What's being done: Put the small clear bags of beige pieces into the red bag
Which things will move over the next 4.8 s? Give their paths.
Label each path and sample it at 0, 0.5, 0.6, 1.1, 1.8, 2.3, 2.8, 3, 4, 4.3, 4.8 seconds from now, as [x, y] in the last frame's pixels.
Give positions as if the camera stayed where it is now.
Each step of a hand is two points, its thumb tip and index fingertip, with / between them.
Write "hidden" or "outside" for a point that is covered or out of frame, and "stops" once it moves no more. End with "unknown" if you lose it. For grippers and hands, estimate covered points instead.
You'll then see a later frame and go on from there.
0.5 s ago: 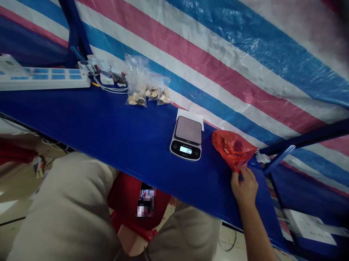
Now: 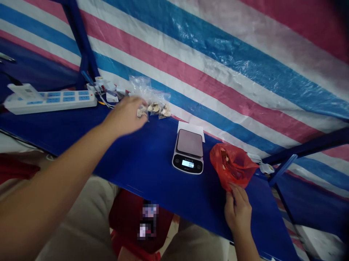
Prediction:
red plastic bag: [233, 166] [233, 165] [234, 165] [236, 166] [246, 176] [239, 182] [240, 187] [236, 187] [239, 191] [239, 191] [240, 194]
small clear zip bags: [142, 111] [140, 111] [140, 111] [158, 110] [221, 139] [278, 229] [299, 240] [281, 213] [254, 184] [247, 176] [262, 186]
right hand: [228, 191]/[224, 185] [230, 190]/[226, 185] [229, 190]/[226, 185] [233, 191]/[230, 187] [231, 207]/[228, 196] [282, 235]/[276, 225] [286, 251]/[302, 244] [268, 213]/[305, 218] unknown

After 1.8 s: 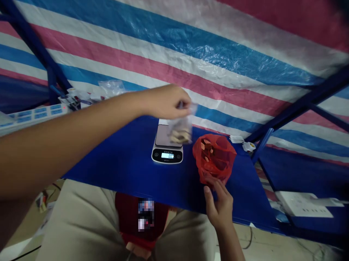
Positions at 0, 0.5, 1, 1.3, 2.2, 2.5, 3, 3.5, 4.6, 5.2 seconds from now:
red plastic bag: [214, 157] [205, 164] [213, 168] [208, 169] [210, 171] [211, 171] [214, 174] [206, 170] stops
small clear zip bags: [181, 127] [241, 198] [260, 203] [245, 184] [225, 163] [220, 157] [229, 163] [218, 183] [117, 157] [120, 157]
left hand: [191, 113]/[183, 116] [250, 167]/[236, 168] [218, 151]/[225, 152] [222, 145]/[226, 140] [216, 136]/[226, 133] [214, 135]/[224, 131] [216, 138]/[225, 135] [198, 181]/[210, 165] [101, 154]/[107, 143] [104, 157]/[109, 144]
right hand: [205, 187]/[204, 178] [246, 202]/[244, 195] [247, 214]/[264, 206] [232, 186]/[263, 184] unknown

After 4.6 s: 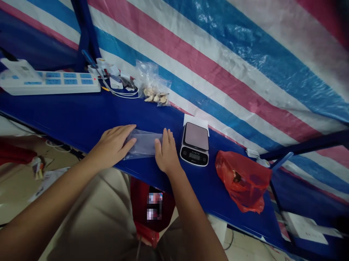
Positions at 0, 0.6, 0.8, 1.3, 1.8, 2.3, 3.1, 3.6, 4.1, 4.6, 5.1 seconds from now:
small clear zip bags: [143, 144] [144, 145] [145, 145] [152, 132] [157, 131] [159, 127] [167, 127] [173, 130] [169, 131] stops
small clear zip bag: [162, 94] [162, 94] [162, 94] [162, 94] [162, 94] [162, 94] [162, 94] [162, 94] [162, 94] [163, 94] [209, 107]
small clear zip bag: [152, 91] [152, 91] [152, 91] [152, 91] [152, 91] [152, 91] [152, 91] [152, 91] [153, 92] [154, 93] [198, 101]
left hand: [135, 139]/[138, 128] [136, 143]/[138, 130] [137, 157]/[141, 132] [151, 149]/[144, 139] [156, 148]/[152, 128] [163, 143]/[155, 122] [172, 141]/[163, 136] [180, 137]/[173, 139] [160, 94]/[158, 85] [167, 89]/[162, 84] [212, 98]/[212, 91]
right hand: [154, 142]/[163, 131] [150, 145]/[164, 134] [161, 155]/[169, 139] [237, 202]/[233, 193] [229, 200]/[227, 194] stops

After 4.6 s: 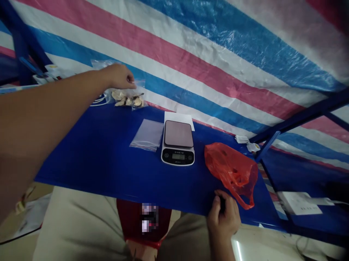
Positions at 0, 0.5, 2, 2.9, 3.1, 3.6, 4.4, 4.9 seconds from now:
small clear zip bag: [135, 96] [176, 102] [310, 244] [264, 192] [260, 179] [251, 158] [244, 158] [241, 160]
small clear zip bag: [124, 96] [163, 98] [295, 242] [258, 189] [254, 177] [248, 162] [243, 160] [240, 164]
left hand: [137, 89]/[130, 84] [175, 92]/[175, 83] [234, 175]/[243, 181] [249, 148]/[241, 143] [250, 148]/[239, 146] [245, 147]/[237, 145] [240, 137]/[230, 138] [232, 154]/[244, 144]
right hand: [218, 198]/[216, 193] [219, 199]/[217, 192] outside/[303, 240] [254, 202]/[274, 195] [250, 186]/[261, 172] [240, 156]/[249, 145] [247, 151]/[250, 150] [239, 155]/[242, 152]

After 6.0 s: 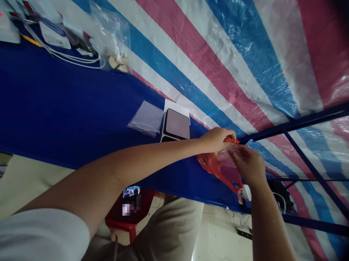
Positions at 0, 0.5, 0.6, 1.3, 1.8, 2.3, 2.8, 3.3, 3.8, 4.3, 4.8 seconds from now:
small clear zip bag: [227, 158] [216, 165] [214, 166] [193, 179] [158, 163] [153, 167] [181, 181] [162, 178] [162, 179] [167, 129] [151, 117]
small clear zip bag: [226, 160] [220, 165] [219, 166] [205, 178] [184, 180] [205, 158] [222, 154] [222, 154] [222, 154] [222, 154] [211, 149]
left hand: [230, 142]/[235, 142] [236, 132]/[236, 128] [237, 135]/[237, 130] [190, 166]/[184, 164] [152, 152]/[145, 147] [147, 151]/[143, 145] [156, 164]/[162, 156] [157, 162]/[158, 163] [153, 163]/[156, 154] [154, 118]/[148, 114] [134, 111]/[129, 99]

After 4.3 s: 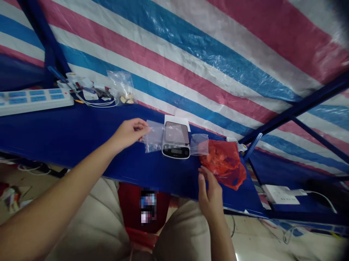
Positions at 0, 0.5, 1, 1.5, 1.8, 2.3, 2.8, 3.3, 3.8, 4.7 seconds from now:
small clear zip bag: [163, 137] [149, 130] [149, 130] [149, 130] [149, 130] [149, 130] [149, 130] [149, 130] hidden hidden
small clear zip bag: [200, 144] [199, 146] [179, 178] [175, 177] [178, 178] [181, 179] [179, 180] [168, 171] [148, 126] [147, 127]
left hand: [150, 130]/[147, 129] [138, 129]/[134, 121] [161, 184]/[171, 176] [171, 182]/[180, 174] [170, 183]/[178, 171] [170, 185]/[178, 171] [170, 195]/[176, 171] [158, 156]/[160, 160] [135, 126]/[135, 122] [144, 140]/[146, 138]
right hand: [202, 176]/[201, 167] [207, 153]/[206, 153] [168, 183]/[166, 181] [179, 180]/[178, 168] [183, 183]/[193, 168] [199, 191]/[208, 175] [202, 187]/[205, 174] [207, 185]/[206, 174] [205, 185]/[206, 175] [203, 184]/[206, 174]

